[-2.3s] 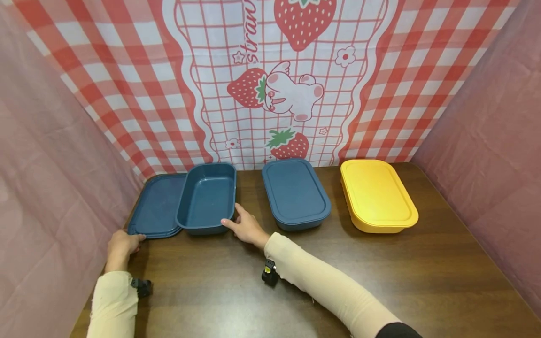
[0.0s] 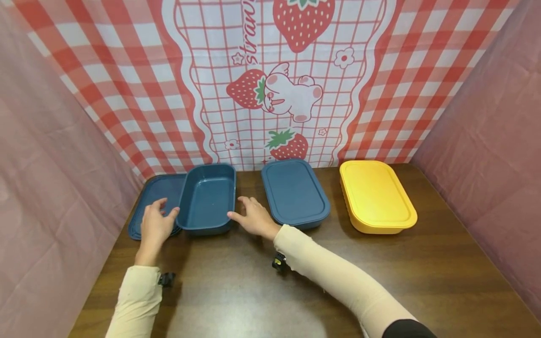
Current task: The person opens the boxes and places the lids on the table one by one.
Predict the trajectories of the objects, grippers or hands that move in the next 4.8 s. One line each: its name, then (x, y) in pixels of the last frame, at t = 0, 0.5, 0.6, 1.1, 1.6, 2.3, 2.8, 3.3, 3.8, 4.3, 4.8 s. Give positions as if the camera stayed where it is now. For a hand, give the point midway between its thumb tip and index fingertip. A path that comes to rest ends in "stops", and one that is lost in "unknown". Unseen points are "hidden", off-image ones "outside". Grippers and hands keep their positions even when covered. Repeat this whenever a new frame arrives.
left hand: (178, 203) (190, 195) (192, 194) (205, 192) (218, 192) (233, 198) (242, 195) (249, 196) (255, 197) (263, 200) (270, 204)
right hand: (239, 205) (241, 202) (242, 202) (247, 199) (253, 197) (259, 200) (266, 199) (271, 198) (275, 198) (283, 196) (291, 197)

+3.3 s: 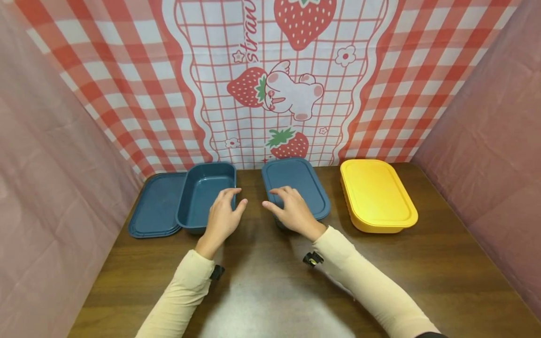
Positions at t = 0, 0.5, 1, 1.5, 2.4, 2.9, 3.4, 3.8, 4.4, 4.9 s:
left hand: (250, 194) (255, 196) (263, 199) (270, 203) (278, 203) (281, 205) stops
right hand: (272, 197) (276, 196) (283, 195) (291, 196) (309, 196) (317, 196) (324, 196) stops

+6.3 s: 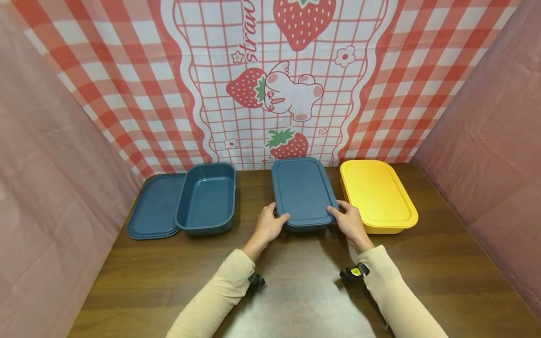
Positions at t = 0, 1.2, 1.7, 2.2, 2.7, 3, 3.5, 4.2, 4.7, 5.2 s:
left hand: (287, 207) (288, 209) (288, 209) (289, 207) (289, 207) (291, 207) (293, 208) (296, 208) (304, 211) (311, 217)

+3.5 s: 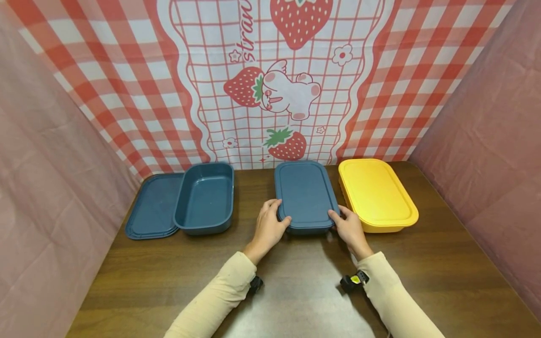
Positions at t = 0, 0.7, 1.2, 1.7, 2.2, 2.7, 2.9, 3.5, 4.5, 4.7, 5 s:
left hand: (291, 207) (295, 207) (302, 210) (309, 215) (312, 221) (314, 225) stops

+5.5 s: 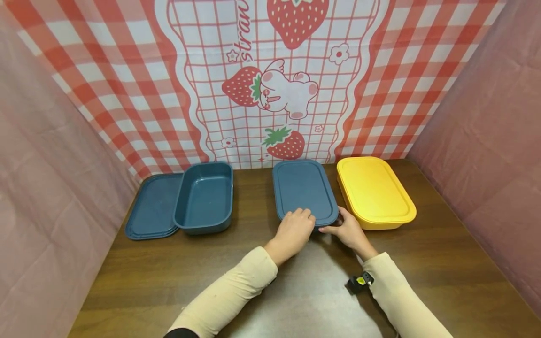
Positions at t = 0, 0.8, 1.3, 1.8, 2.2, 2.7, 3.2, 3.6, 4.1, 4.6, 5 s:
blue plastic lid: (304, 192) (304, 192) (305, 190) (305, 189) (305, 188) (304, 184) (303, 182) (302, 181) (301, 178) (298, 174) (294, 171)
left hand: (313, 224) (312, 224) (311, 220) (312, 221) (313, 222) (312, 218) (311, 214) (309, 213) (307, 210) (305, 207) (301, 205)

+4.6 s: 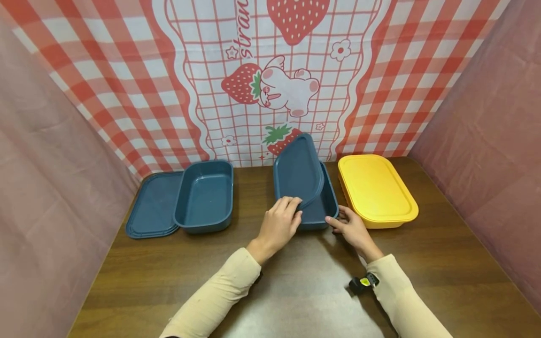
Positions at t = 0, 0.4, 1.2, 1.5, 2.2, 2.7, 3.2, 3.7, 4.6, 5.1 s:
blue plastic lid: (298, 173) (295, 170) (289, 169) (286, 170) (281, 175) (280, 178) (279, 179) (279, 179) (274, 181) (269, 181)
left hand: (306, 206) (302, 204) (296, 204) (294, 204) (290, 204) (290, 206) (289, 206) (287, 208) (282, 209) (279, 211)

